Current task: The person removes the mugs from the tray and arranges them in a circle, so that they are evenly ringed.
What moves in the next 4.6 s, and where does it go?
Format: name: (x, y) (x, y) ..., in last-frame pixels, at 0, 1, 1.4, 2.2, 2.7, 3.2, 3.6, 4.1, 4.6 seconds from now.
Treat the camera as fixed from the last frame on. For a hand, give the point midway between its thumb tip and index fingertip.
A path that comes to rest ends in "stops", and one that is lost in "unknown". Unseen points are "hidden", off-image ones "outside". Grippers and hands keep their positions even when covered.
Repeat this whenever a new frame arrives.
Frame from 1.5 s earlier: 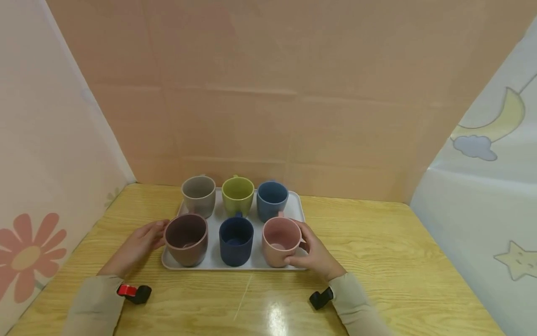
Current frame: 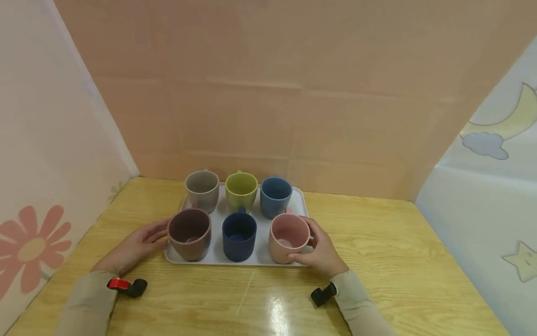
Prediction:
pink mug: (289, 237) (341, 211) (356, 202) (362, 197) stops
right hand: (295, 238) (350, 211) (366, 198) (372, 194) (376, 196) (380, 193) (376, 188) (321, 197) (288, 200)

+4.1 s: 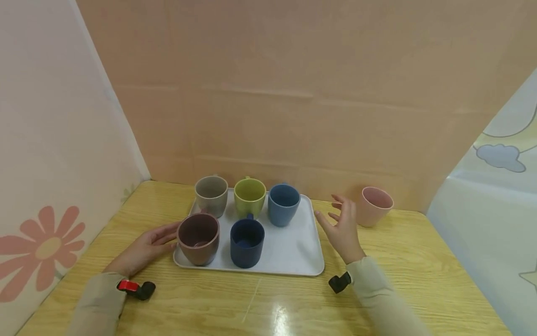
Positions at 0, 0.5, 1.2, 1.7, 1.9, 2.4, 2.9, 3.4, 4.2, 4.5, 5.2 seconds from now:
light blue mug: (284, 203) (284, 203) (284, 203) (284, 206) (285, 208) (294, 210) (313, 207) (331, 208) (345, 210) stops
right hand: (330, 205) (296, 207) (289, 201) (289, 203) (290, 205) (300, 208) (321, 206) (341, 205) (355, 208) (355, 207) (363, 198)

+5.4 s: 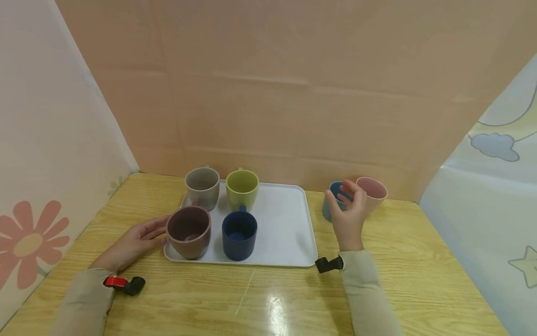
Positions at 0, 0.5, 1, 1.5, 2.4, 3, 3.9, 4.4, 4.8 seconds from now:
navy blue mug: (239, 235) (239, 235) (239, 235) (239, 236) (249, 234) (272, 218) (357, 213) (385, 223) (388, 226)
right hand: (341, 188) (279, 210) (251, 231) (243, 236) (253, 232) (279, 217) (370, 215) (399, 224) (403, 226)

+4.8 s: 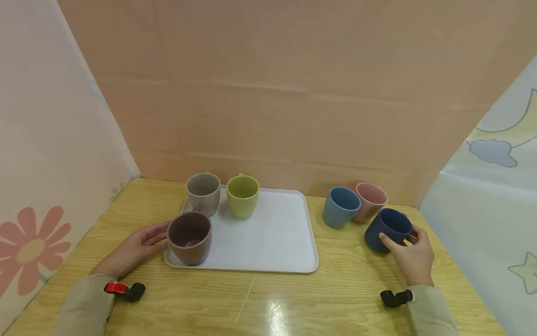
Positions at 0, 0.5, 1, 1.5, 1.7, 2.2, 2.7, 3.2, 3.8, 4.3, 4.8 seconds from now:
mauve brown mug: (190, 238) (190, 238) (190, 238) (190, 238) (190, 238) (190, 238) (190, 238) (190, 238) (189, 237) (194, 237) (213, 238)
right hand: (403, 231) (406, 231) (404, 228) (410, 223) (414, 218) (342, 217) (264, 230) (217, 236) (195, 237) (197, 237) (215, 240)

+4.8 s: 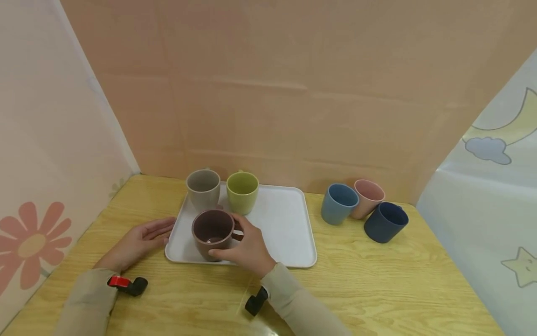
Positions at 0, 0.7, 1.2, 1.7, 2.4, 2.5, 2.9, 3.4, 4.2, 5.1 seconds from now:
mauve brown mug: (213, 234) (248, 230) (281, 229) (319, 233) (335, 235) (336, 233) (338, 236) (338, 236) (339, 230) (337, 232)
right hand: (216, 236) (254, 232) (290, 233) (330, 236) (350, 234) (351, 234) (353, 234) (351, 236) (366, 228) (304, 219)

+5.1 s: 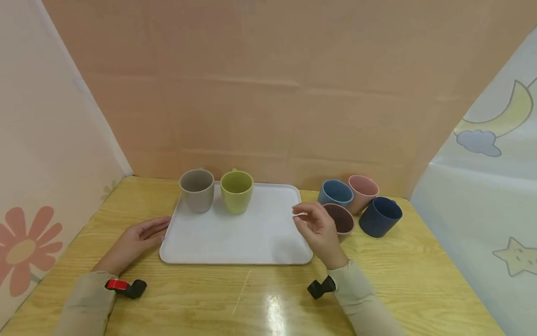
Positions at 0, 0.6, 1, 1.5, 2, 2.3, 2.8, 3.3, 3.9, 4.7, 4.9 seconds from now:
lime green mug: (237, 191) (237, 191) (237, 192) (237, 192) (239, 195) (242, 200) (252, 211) (275, 214) (339, 209) (392, 233) (390, 241)
right hand: (298, 216) (254, 196) (243, 189) (242, 189) (243, 193) (247, 199) (258, 210) (284, 214) (355, 214) (412, 238) (407, 244)

